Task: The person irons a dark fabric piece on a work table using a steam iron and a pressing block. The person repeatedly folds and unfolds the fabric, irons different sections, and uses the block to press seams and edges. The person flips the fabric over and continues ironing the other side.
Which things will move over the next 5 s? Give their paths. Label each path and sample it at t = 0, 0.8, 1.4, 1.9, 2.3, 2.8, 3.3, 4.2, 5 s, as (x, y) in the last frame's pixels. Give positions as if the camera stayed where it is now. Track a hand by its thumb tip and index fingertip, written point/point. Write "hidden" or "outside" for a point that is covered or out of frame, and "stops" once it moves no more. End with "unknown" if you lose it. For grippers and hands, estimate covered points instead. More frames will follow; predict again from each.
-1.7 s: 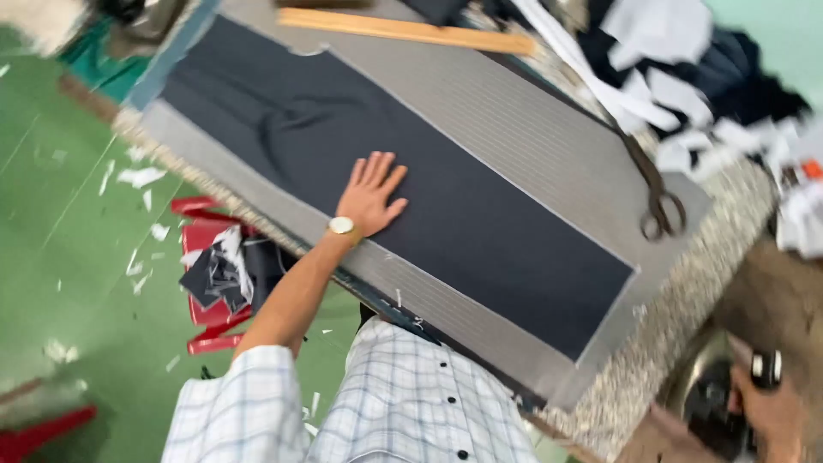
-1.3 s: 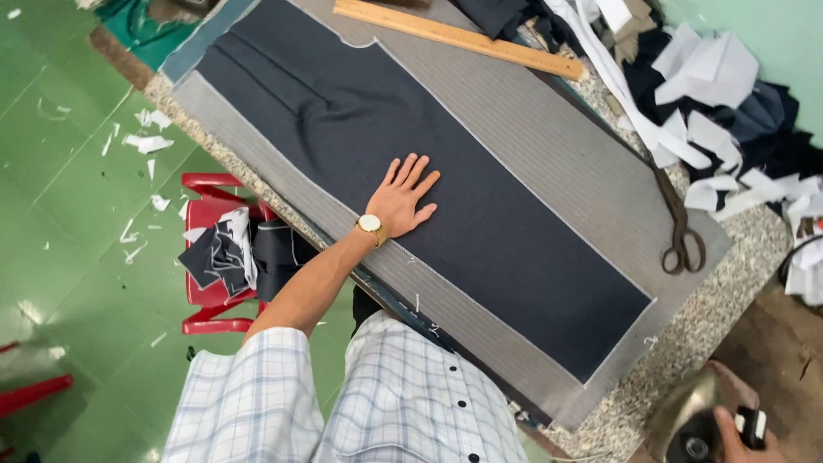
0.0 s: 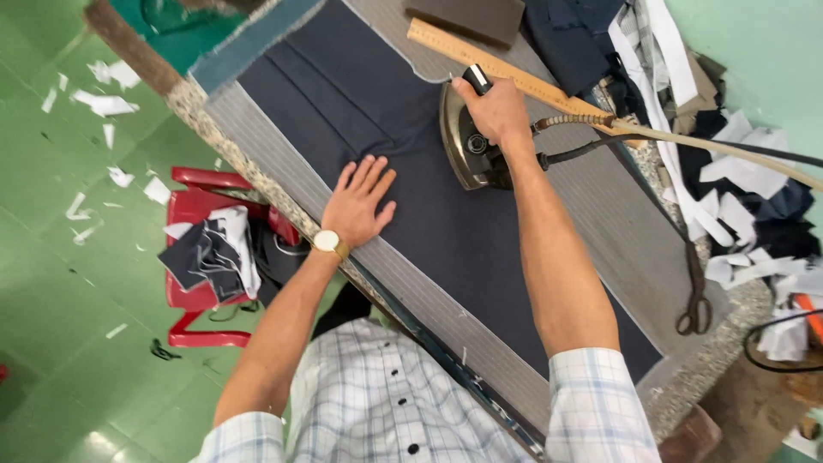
dark navy trouser fabric piece: (431, 206) (431, 206) (431, 206) (431, 206) (431, 206) (431, 206) (431, 206) (431, 206) (471, 274)
steam iron with black handle and cream hose: (478, 139) (644, 372) (583, 323) (423, 233) (457, 273) (606, 399) outside outside outside
left hand: (396, 204)/(394, 171) (406, 207)/(408, 175) (396, 205)/(400, 174) (310, 187)/(311, 165) (408, 210)/(412, 193) (488, 256)/(495, 232) (488, 257)/(494, 233) (481, 257)/(486, 233) (555, 376)/(533, 377)
right hand: (458, 84)/(480, 107) (681, 341)/(673, 358) (589, 297)/(597, 311) (385, 226)/(397, 217) (438, 266)/(443, 257) (636, 380)/(635, 387) (680, 443)/(675, 461) (625, 330)/(639, 321) (580, 336)/(602, 303)

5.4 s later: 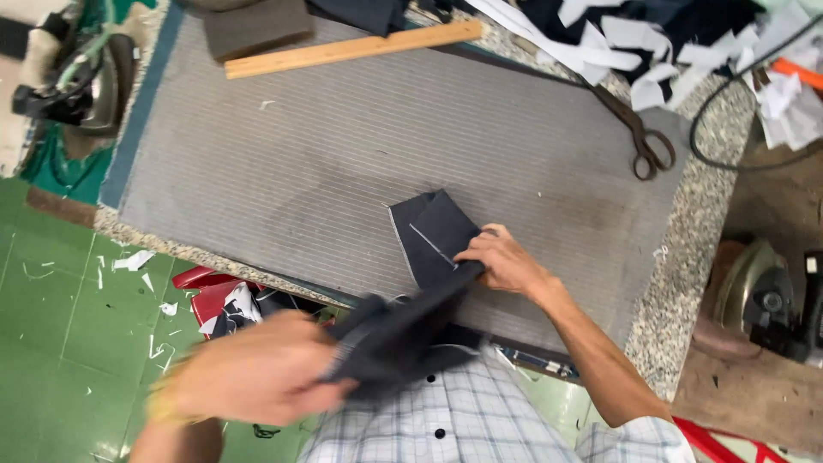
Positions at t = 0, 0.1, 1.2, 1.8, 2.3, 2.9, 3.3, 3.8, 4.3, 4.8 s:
dark navy trouser fabric piece: (414, 315) (392, 309) (357, 174) (401, 148) (365, 31) (362, 155) (352, 173) stops
left hand: (354, 389)/(309, 389) (262, 358)/(278, 351) (367, 232)/(368, 224) (313, 174)/(314, 166) (154, 35)/(159, 9) (253, 199)/(275, 181) (375, 227)/(365, 195) (470, 264)/(456, 218) (515, 272)/(512, 225) (527, 274)/(531, 225)
right hand: (482, 270)/(454, 261) (509, 288)/(503, 268) (536, 211)/(537, 207) (622, 128)/(616, 127) (716, 85)/(698, 77) (532, 261)/(533, 260) (521, 266)/(533, 247) (530, 267)/(567, 229) (791, 285)/outside (795, 278)/(798, 285)

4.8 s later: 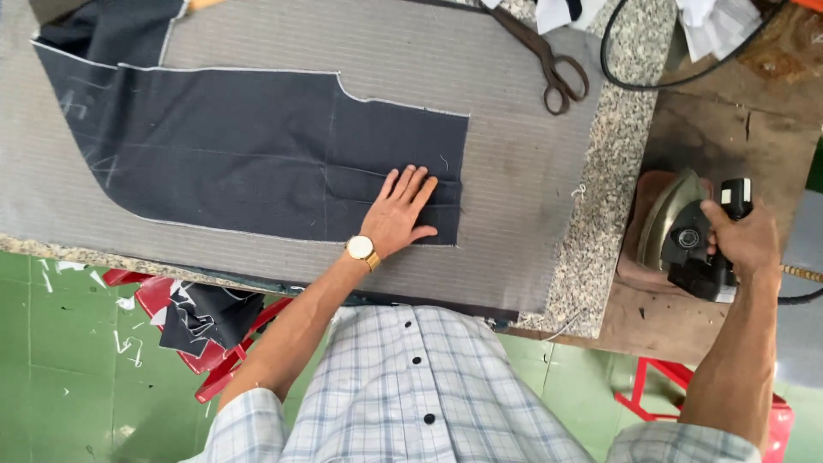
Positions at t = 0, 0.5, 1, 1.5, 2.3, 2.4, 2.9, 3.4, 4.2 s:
steam iron with black handle and cream hose: (692, 237) (616, 271) (522, 235) (493, 210) (451, 206) (464, 208) (482, 207) (411, 202) (438, 204)
left hand: (439, 232)/(435, 179) (445, 228)/(450, 169) (444, 232)/(449, 166) (444, 237)/(447, 167) (379, 230)/(352, 169) (378, 230)/(353, 170) (376, 229)/(356, 172) (337, 220)/(316, 169) (344, 227)/(331, 168)
right hand: (707, 203)/(710, 210) (597, 252)/(613, 235) (481, 250)/(496, 215) (446, 234)/(463, 213) (399, 229)/(415, 215) (411, 227)/(426, 216) (440, 224)/(459, 213) (369, 220)/(387, 212) (411, 226)/(426, 213)

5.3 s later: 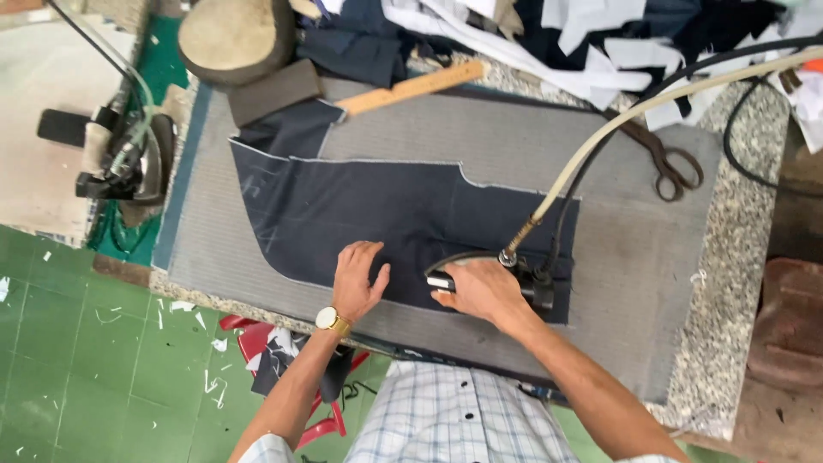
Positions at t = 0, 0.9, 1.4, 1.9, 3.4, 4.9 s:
steam iron with black handle and cream hose: (486, 278) (493, 275) (493, 280) (494, 274) (657, 313) (621, 260)
dark rectangular pressing block: (274, 91) (286, 90) (278, 91) (233, 134) (518, 288) (515, 329)
left hand: (386, 264)/(380, 241) (266, 126)/(250, 87) (269, 125)/(249, 83) (240, 173)/(215, 144) (490, 311)/(507, 264) (539, 281)/(549, 226)
right hand: (438, 295)/(453, 282) (440, 299)/(467, 289) (439, 299)/(458, 285) (440, 292)/(458, 283) (604, 303)/(622, 311) (572, 278)/(584, 261)

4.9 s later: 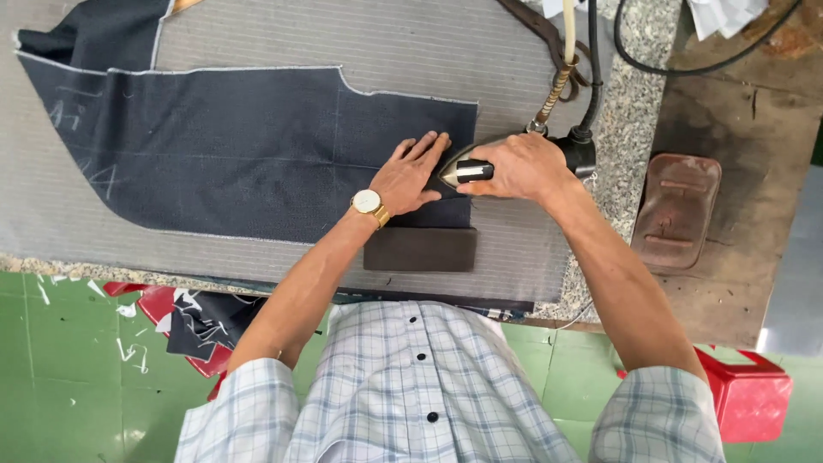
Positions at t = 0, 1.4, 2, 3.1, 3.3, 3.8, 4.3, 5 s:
steam iron with black handle and cream hose: (512, 165) (414, 151) (368, 150) (488, 160) (498, 164) (470, 156) (476, 161) (569, 206)
dark rectangular pressing block: (419, 250) (419, 250) (419, 250) (343, 165) (352, 165) (320, 160) (323, 160) (444, 157)
left hand: (440, 198)/(444, 136) (340, 198)/(319, 129) (386, 273)/(380, 237) (353, 201)/(351, 138) (356, 196)/(361, 138) (322, 190)/(322, 133) (322, 194)/(325, 134) (436, 188)/(452, 133)
right hand: (464, 190)/(477, 171) (355, 174)/(373, 158) (307, 173)/(326, 154) (435, 180)/(461, 172) (445, 182)/(470, 177) (407, 183)/(435, 173) (424, 169)/(449, 169) (541, 177)/(569, 199)

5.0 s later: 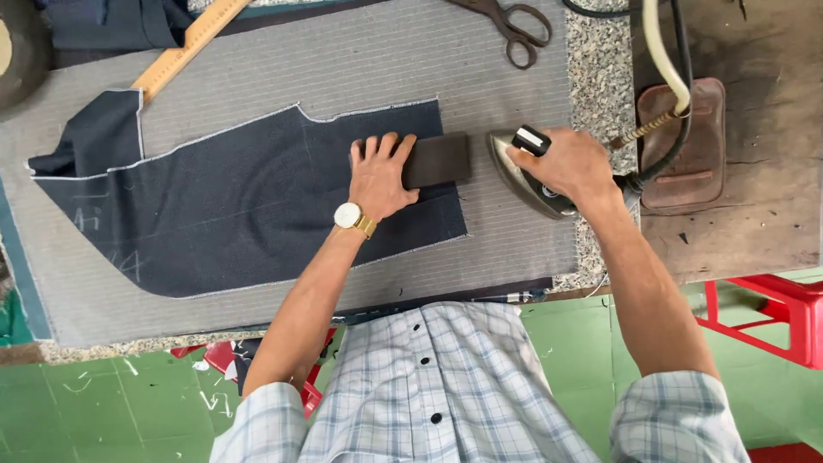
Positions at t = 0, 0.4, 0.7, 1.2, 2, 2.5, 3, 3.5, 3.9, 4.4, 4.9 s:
dark navy trouser fabric piece: (225, 206) (225, 206) (225, 206) (225, 206) (250, 266) (268, 205) stops
steam iron with black handle and cream hose: (550, 174) (547, 164) (543, 165) (546, 170) (546, 170) (546, 170) (546, 170) (547, 170) (464, 165) (291, 137) (361, 163)
dark rectangular pressing block: (414, 162) (415, 164) (391, 111) (347, 47) stops
left hand: (413, 194)/(413, 138) (411, 195)/(413, 138) (390, 146)/(391, 86) (346, 205)/(334, 181) (73, 266)/(62, 257) (237, 184)/(218, 160) (345, 210)/(329, 175) (298, 249)/(270, 225) (305, 250)/(279, 228) stops
right hand: (506, 156)/(544, 169) (512, 131)/(546, 102) (521, 131)/(533, 111) (445, 237)/(444, 232) (459, 227)/(457, 226) (406, 196)/(410, 171) (396, 216)/(394, 178) (526, 153)/(540, 121) (417, 172)/(457, 159) (227, 162)/(256, 140) (311, 203)/(341, 185)

